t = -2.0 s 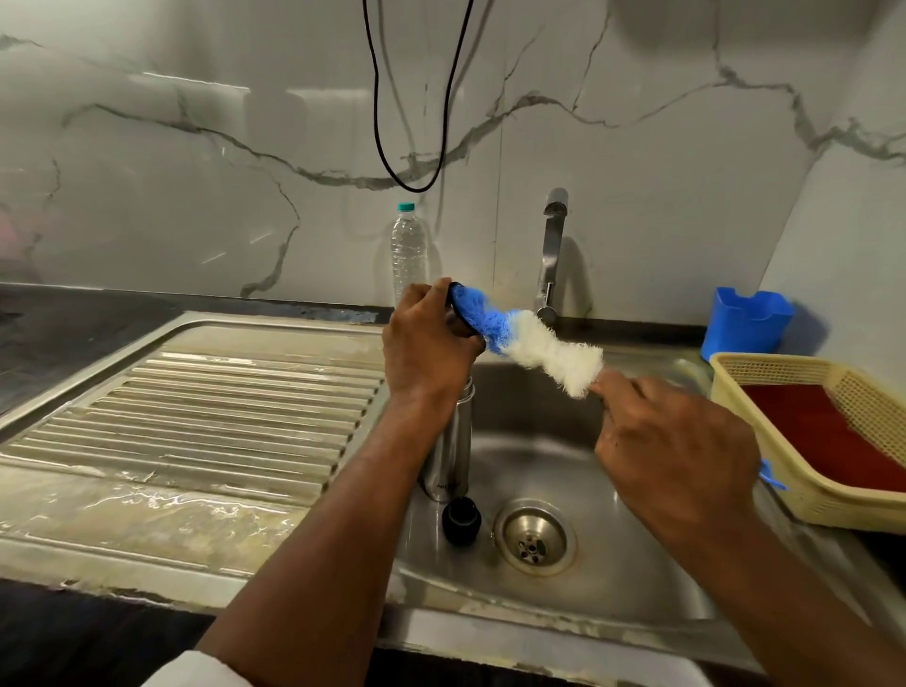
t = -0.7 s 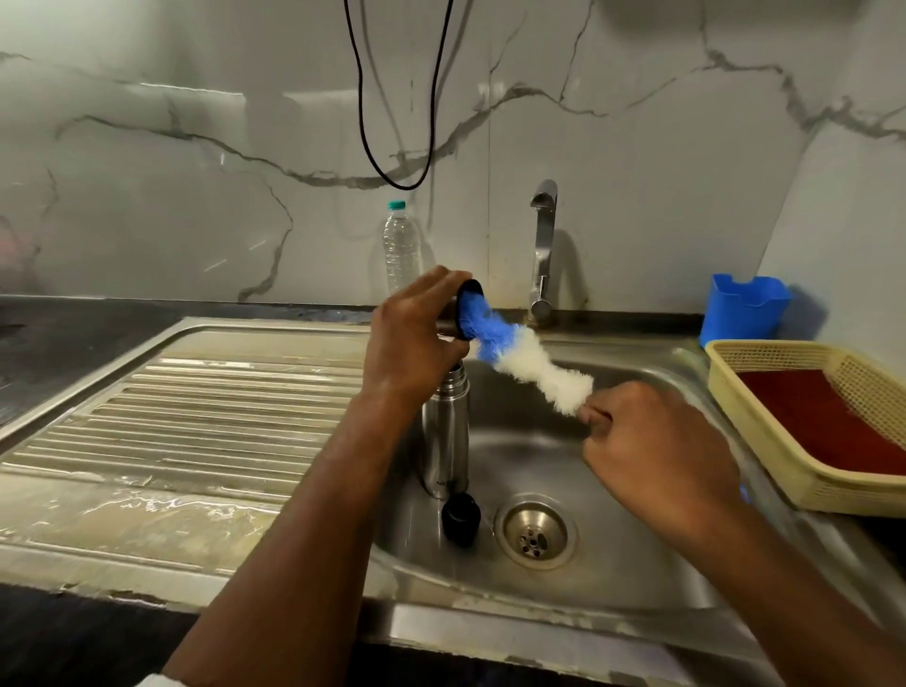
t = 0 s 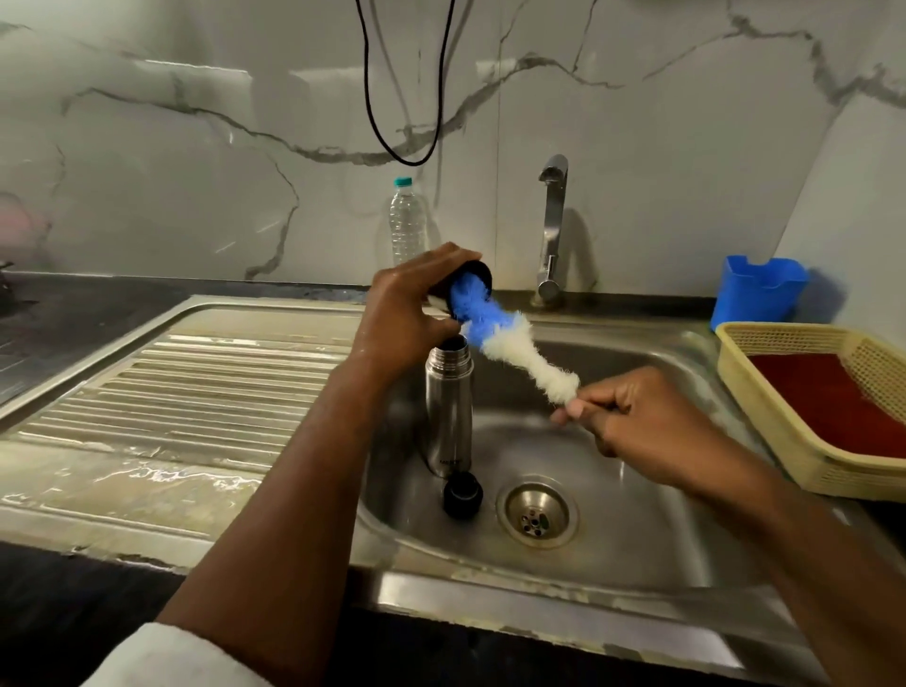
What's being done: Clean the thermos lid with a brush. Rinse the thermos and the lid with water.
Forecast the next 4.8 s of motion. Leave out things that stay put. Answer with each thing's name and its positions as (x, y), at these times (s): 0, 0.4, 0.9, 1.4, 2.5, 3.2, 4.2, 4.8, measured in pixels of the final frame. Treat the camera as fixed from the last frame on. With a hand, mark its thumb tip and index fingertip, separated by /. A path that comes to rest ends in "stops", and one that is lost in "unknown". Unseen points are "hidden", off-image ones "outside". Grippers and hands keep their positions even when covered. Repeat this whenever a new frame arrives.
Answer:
blue and white bottle brush: (552, 380) (558, 377) (633, 320) (607, 353) (601, 371) (627, 346) (841, 215) (809, 222)
black and steel thermos cup lid: (464, 285) (459, 291) (423, 296) (447, 477) (425, 513) hidden hidden hidden
left hand: (460, 324)/(466, 252) (461, 326)/(463, 256) (450, 317)/(417, 276) (441, 501)/(431, 453) (437, 519)/(446, 472) (560, 390)/(548, 354) (553, 395)/(539, 358) (556, 399)/(544, 360)
right hand: (569, 403)/(552, 420) (577, 406)/(560, 417) (677, 353)/(674, 373) (639, 387)/(644, 385) (625, 401)/(626, 396) (670, 383)/(661, 368) outside (873, 184)/(858, 186)

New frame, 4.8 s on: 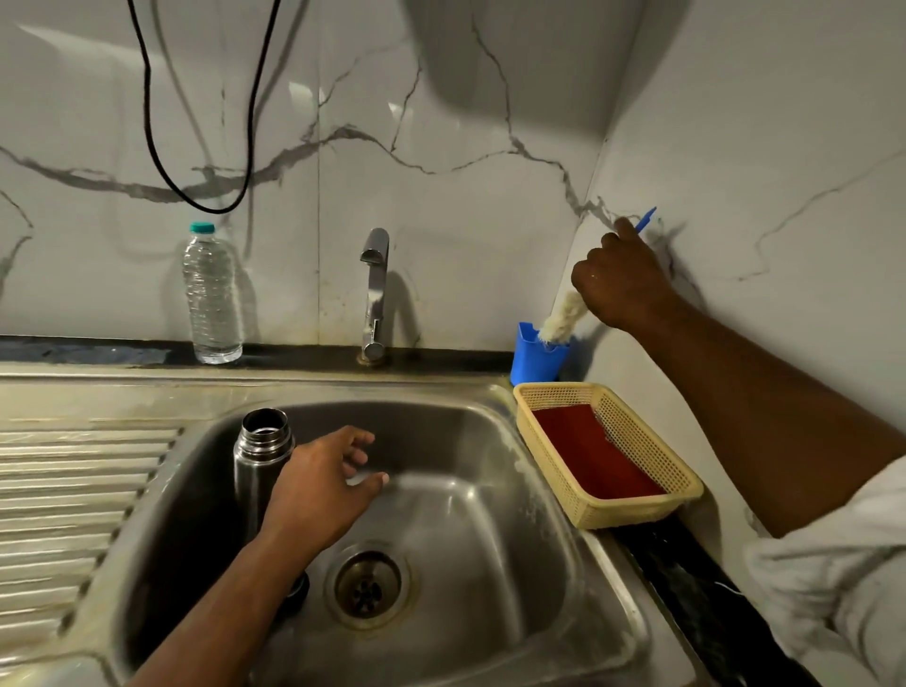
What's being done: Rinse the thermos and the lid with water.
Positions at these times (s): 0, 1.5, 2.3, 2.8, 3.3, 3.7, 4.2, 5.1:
blue and white bottle brush: (569, 307) (589, 296) stops
steel thermos bottle: (258, 482) (258, 482) (258, 482) (340, 440) (376, 444) (387, 435) (391, 416) (376, 433)
chrome faucet handle: (371, 347) (375, 329) (375, 348) stops
left hand: (385, 473)/(372, 432) (377, 325)/(371, 335) (320, 464)/(289, 399) (342, 406)/(334, 373) (368, 350)/(376, 355) (369, 335)/(378, 341) (398, 352)/(378, 358) (381, 361)/(381, 359)
right hand: (603, 287)/(595, 286) (388, 436)/(391, 423) (376, 445)/(383, 432) (329, 479)/(365, 427) (351, 473)/(359, 461) (357, 466)/(377, 444) (358, 458)/(393, 422) (335, 465)/(372, 449)

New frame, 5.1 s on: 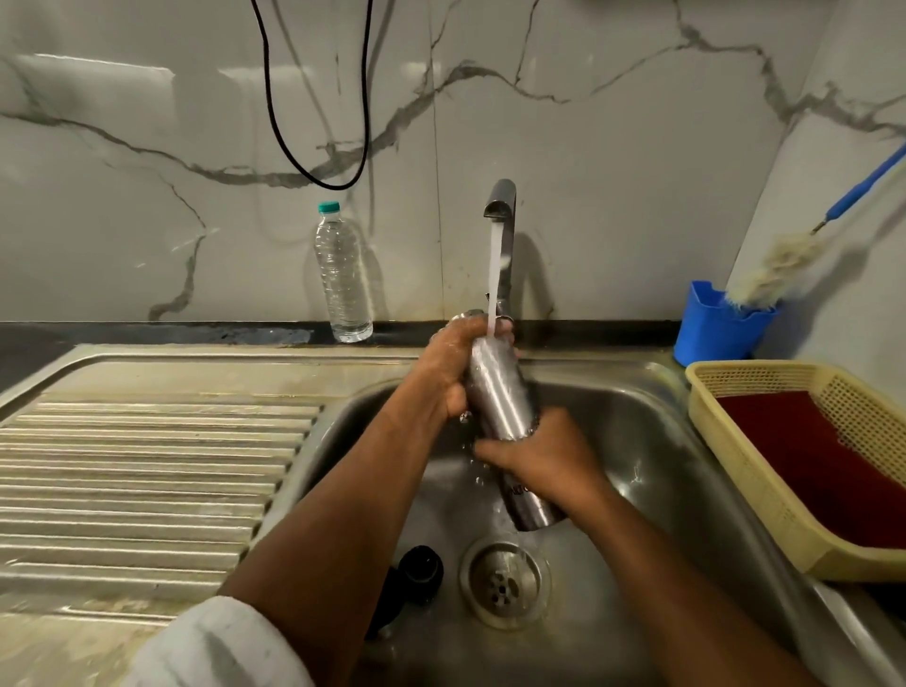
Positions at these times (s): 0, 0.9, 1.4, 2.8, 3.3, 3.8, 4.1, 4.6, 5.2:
steel thermos bottle: (507, 418) (505, 389) (504, 381) (485, 369) (484, 410) (459, 412) (467, 423) (463, 419) (467, 407)
left hand: (511, 336)/(511, 334) (532, 347)/(497, 345) (518, 329)/(486, 337) (459, 353)/(376, 359) (495, 472)/(470, 403) (490, 465)/(464, 413) (496, 471)/(472, 417) (492, 459)/(465, 405) (504, 452)/(465, 395)
right hand: (463, 454)/(503, 436) (480, 458)/(520, 408) (492, 442)/(535, 386) (510, 366)/(547, 332) (486, 393)/(522, 332) (462, 378)/(465, 320) (469, 369)/(481, 342) (451, 356)/(468, 319) (456, 309)/(468, 320)

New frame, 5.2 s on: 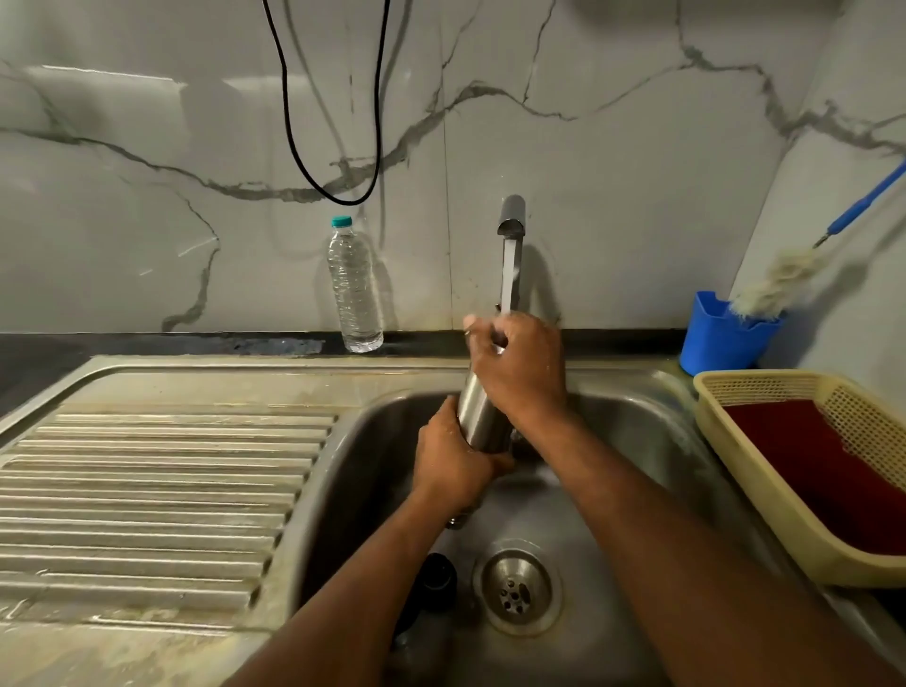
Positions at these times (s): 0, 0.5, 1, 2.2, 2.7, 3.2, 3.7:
steel thermos bottle: (481, 418) (493, 422) (509, 431) (515, 433) (525, 449) (517, 448) (509, 444)
left hand: (516, 461)/(477, 405) (525, 469)/(490, 407) (538, 476)/(517, 428) (487, 411)/(449, 376) (513, 406)/(493, 374) (438, 409)/(436, 392) (438, 408)/(436, 392)
right hand: (469, 322)/(480, 332) (486, 331)/(484, 340) (488, 344)/(503, 321) (508, 484)/(523, 433) (494, 469)/(516, 421) (485, 454)/(513, 405) (479, 452)/(506, 399)

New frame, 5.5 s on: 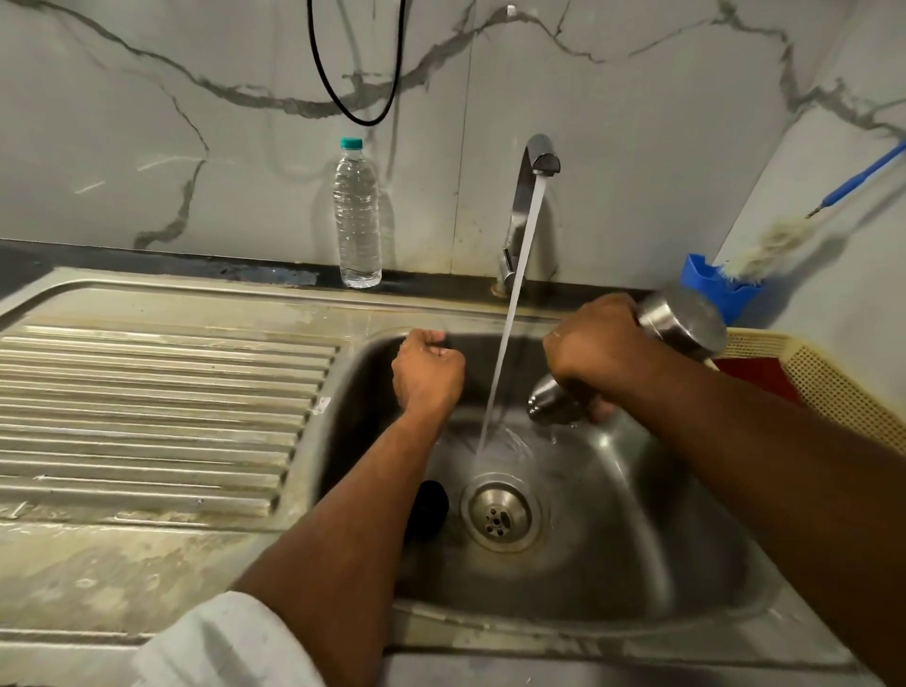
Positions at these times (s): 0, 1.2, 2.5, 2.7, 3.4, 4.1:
steel thermos bottle: (630, 354) (514, 400) (519, 410) (539, 423) (494, 344) (488, 354)
left hand: (442, 352)/(441, 335) (455, 357)/(462, 341) (454, 356)/(460, 340) (452, 351)/(463, 334) (495, 397)/(473, 343) (523, 403)/(487, 353)
right hand: (593, 401)/(588, 363) (488, 408)/(513, 376) (484, 413)/(518, 392) (493, 410)/(524, 384) (506, 366)/(514, 309) (464, 283)/(486, 265)

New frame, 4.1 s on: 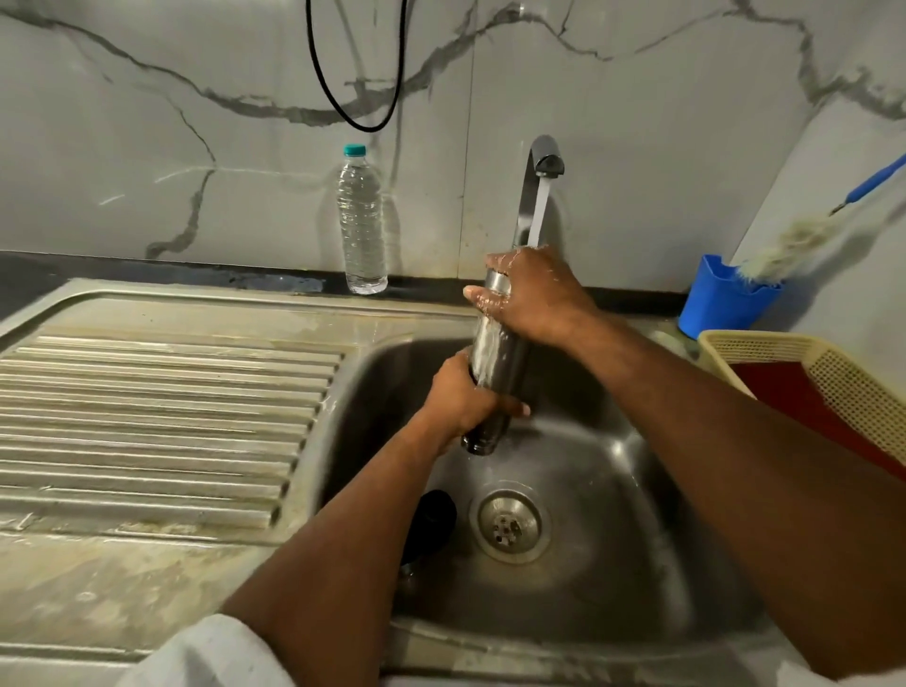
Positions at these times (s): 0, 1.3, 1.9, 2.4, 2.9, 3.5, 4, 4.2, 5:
black thermos stopper: (437, 513) (437, 513) (437, 513) (437, 513) (437, 513) (437, 513) (437, 513) (433, 514) (513, 365)
steel thermos bottle: (494, 361) (509, 332) (391, 264) (274, 245) (234, 276) (218, 277) stops
left hand: (530, 411)/(494, 360) (511, 395)/(483, 344) (401, 348)/(384, 293) (282, 327)/(273, 272) (239, 358)/(235, 295) (208, 338)/(153, 255) (375, 384)/(356, 335) (438, 402)/(425, 360) (485, 364)/(492, 344)
right hand: (467, 289)/(490, 270) (504, 345)/(528, 306) (360, 292)/(403, 249) (252, 284)/(299, 246) (213, 315)/(259, 277) (228, 304)/(295, 265) (427, 473)/(433, 439) (439, 531)/(432, 465) (505, 382)/(517, 348)

